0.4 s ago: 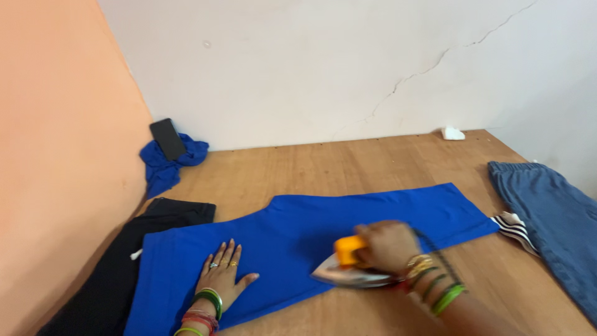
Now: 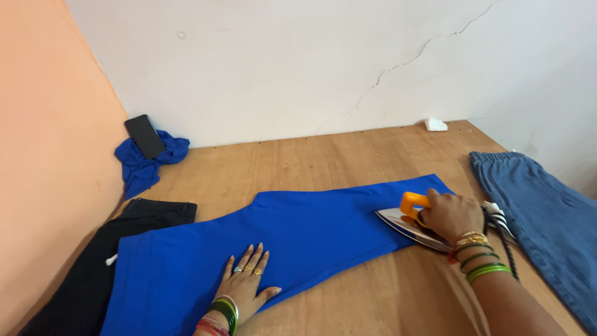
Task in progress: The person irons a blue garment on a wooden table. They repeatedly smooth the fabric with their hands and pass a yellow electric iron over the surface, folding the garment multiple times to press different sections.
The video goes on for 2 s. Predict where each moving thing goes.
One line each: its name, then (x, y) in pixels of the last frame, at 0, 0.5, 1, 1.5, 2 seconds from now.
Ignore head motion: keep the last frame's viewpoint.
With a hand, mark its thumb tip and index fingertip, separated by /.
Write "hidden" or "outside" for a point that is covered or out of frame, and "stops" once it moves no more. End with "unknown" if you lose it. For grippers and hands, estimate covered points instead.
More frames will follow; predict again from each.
yellow electric iron: (419, 222) (278, 279) (368, 233) (404, 257) (376, 331)
left hand: (279, 288)/(265, 252) (238, 265)/(240, 234) (260, 281)/(257, 254) (255, 317)/(269, 274) (219, 293)/(239, 263)
right hand: (424, 209)/(434, 205) (281, 262)/(288, 249) (370, 216)/(379, 208) (405, 237)/(416, 232) (379, 305)/(373, 294)

